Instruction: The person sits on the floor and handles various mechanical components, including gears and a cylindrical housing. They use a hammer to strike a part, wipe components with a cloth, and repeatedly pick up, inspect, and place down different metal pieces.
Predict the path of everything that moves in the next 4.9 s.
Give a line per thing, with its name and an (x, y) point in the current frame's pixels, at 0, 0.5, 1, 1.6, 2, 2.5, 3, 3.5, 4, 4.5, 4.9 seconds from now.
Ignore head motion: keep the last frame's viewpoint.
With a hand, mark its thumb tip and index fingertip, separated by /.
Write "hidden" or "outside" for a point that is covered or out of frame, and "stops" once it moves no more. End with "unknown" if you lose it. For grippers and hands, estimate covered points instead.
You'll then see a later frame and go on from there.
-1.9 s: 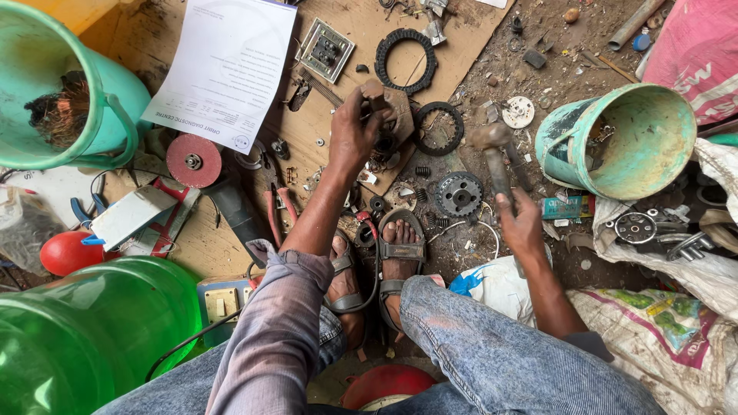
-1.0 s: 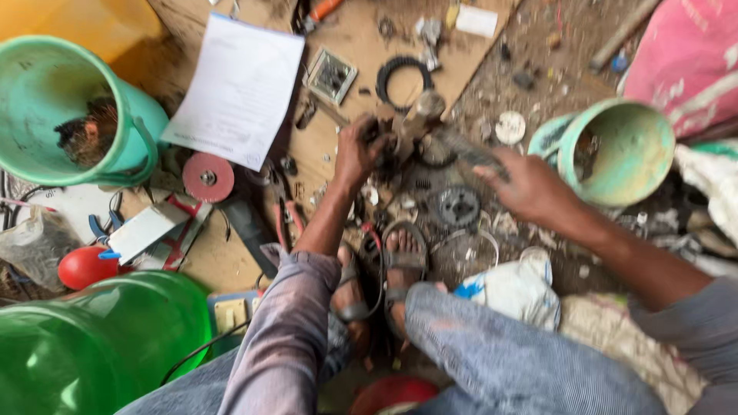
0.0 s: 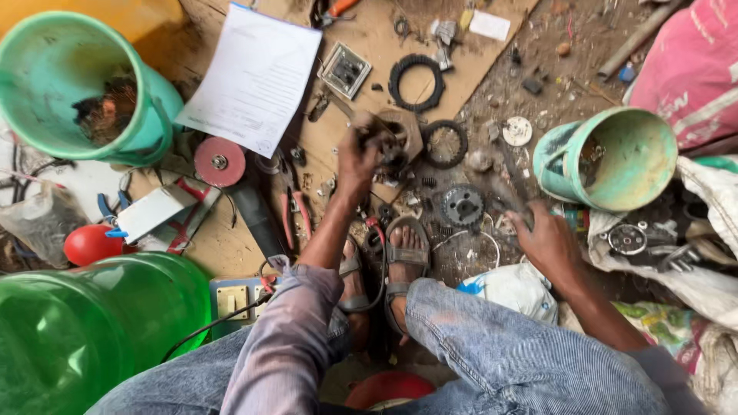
thick rusty metal punch: (364, 129) (311, 165) (313, 167) (313, 173) stops
dark cylindrical metal part with bearing: (391, 148) (391, 148) (419, 147) outside outside outside outside outside (487, 329) (409, 164) (390, 148)
small dark metal ring: hidden hidden hidden hidden hidden hidden hidden hidden (413, 332) (382, 259) (384, 244)
left hand: (382, 138)/(376, 124) (315, 172)/(305, 161) (329, 175)/(313, 160) (509, 308)/(517, 275) outside/(472, 385) outside/(466, 375) (461, 398)/(452, 357) (463, 396)/(452, 358) (435, 337)/(428, 316) (400, 260)/(391, 251) (399, 245)/(391, 236)
right hand: (511, 220)/(529, 214) (440, 186)/(448, 156) (424, 152)/(414, 145) (578, 292)/(550, 246) outside/(485, 388) (524, 397)/(484, 338) (486, 388)/(468, 336) (477, 367)/(467, 329) (483, 301)/(468, 274) (410, 173)/(399, 141) (400, 159)/(378, 137)

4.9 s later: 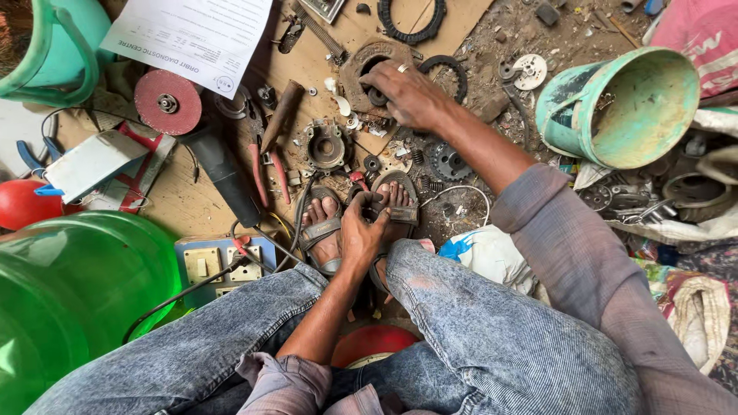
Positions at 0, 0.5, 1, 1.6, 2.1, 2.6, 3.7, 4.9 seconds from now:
hammer: (496, 114) (496, 114) (496, 114) (509, 133) (520, 127) (511, 139) outside (480, 98)
thick rusty metal punch: (281, 115) (281, 115) (299, 108) (318, 47) (374, 78) (397, 84) (393, 78) (382, 84)
left hand: (388, 210)/(378, 198) (384, 204)/(372, 189) (301, 118)/(286, 99) (354, 59)/(340, 31) (394, 83)/(393, 55) (401, 96)/(409, 62) (396, 93)/(400, 59) (379, 113)/(380, 85)
right hand: (391, 106)/(365, 77) (394, 116)/(371, 64) (495, 134)/(516, 106) (518, 163)/(532, 146) (523, 161)/(533, 148) (523, 175)/(532, 154) (662, 187)/(714, 113) (512, 158)/(520, 105)

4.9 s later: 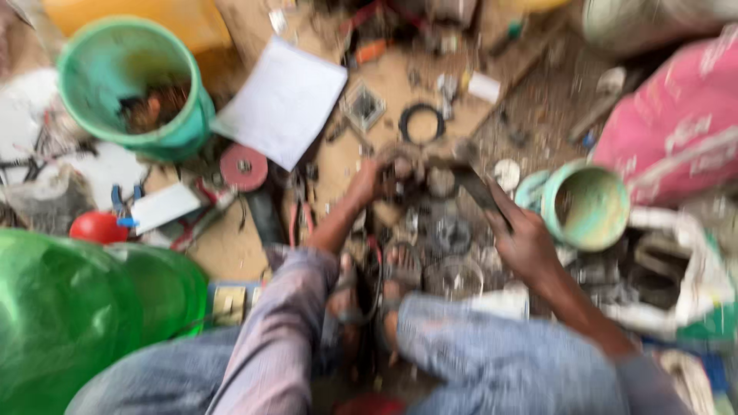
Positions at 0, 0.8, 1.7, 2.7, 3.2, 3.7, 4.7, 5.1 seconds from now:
hammer: (468, 180) (526, 166) (459, 200) (483, 252) (505, 298) stops
thick rusty metal punch: (394, 172) (406, 166) (404, 169) (431, 230) (419, 300) (427, 289) (419, 293) (421, 310)
dark cylindrical metal part with bearing: (400, 179) (400, 179) hidden (464, 224) (431, 267) (447, 258) (443, 275) (450, 291)
left hand: (392, 190)/(394, 170) (405, 179)/(408, 157) (399, 188)/(400, 165) (419, 221)/(429, 215) (393, 250)/(403, 276) (390, 236)/(401, 267) (385, 245)/(391, 274) (385, 258)/(390, 287)
right hand: (490, 219)/(494, 184) (503, 202)/(512, 177) (471, 244)/(477, 218) (465, 316)/(468, 231) (428, 344)/(446, 309) (446, 330)/(452, 290) (452, 348)/(453, 304) (458, 355)/(458, 321)

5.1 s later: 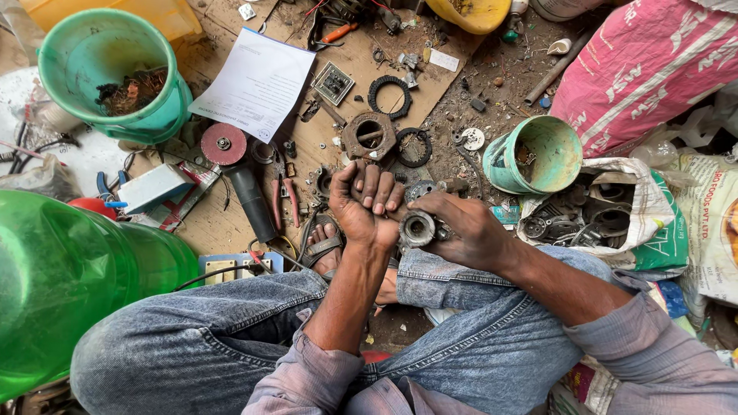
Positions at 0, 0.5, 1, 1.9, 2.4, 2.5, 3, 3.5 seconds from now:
hammer: (455, 188) (455, 188) (455, 188) (455, 188) (455, 188) (455, 188) (454, 193) (450, 171)
thick rusty metal punch: (383, 205) (381, 209) (388, 196) (393, 178) (426, 168) (429, 174) (366, 149) (360, 149)
dark cylindrical metal part with bearing: (420, 228) (427, 239) (419, 232) (444, 189) (471, 165) (471, 162) (373, 128) (371, 133)
left hand: (348, 161)/(355, 187) (345, 162)/(355, 192) (364, 155)/(380, 174) (378, 154)/(390, 162) (422, 190)/(401, 160) (437, 201)/(421, 167) (371, 167)/(358, 174) (367, 159)/(355, 170)
right hand: (418, 247)/(414, 209) (422, 246)/(422, 212) (424, 241)/(415, 208) (431, 222)/(433, 159) (463, 195)/(452, 144) (470, 194)/(451, 149) (452, 217)/(467, 205) (454, 199)/(461, 185)

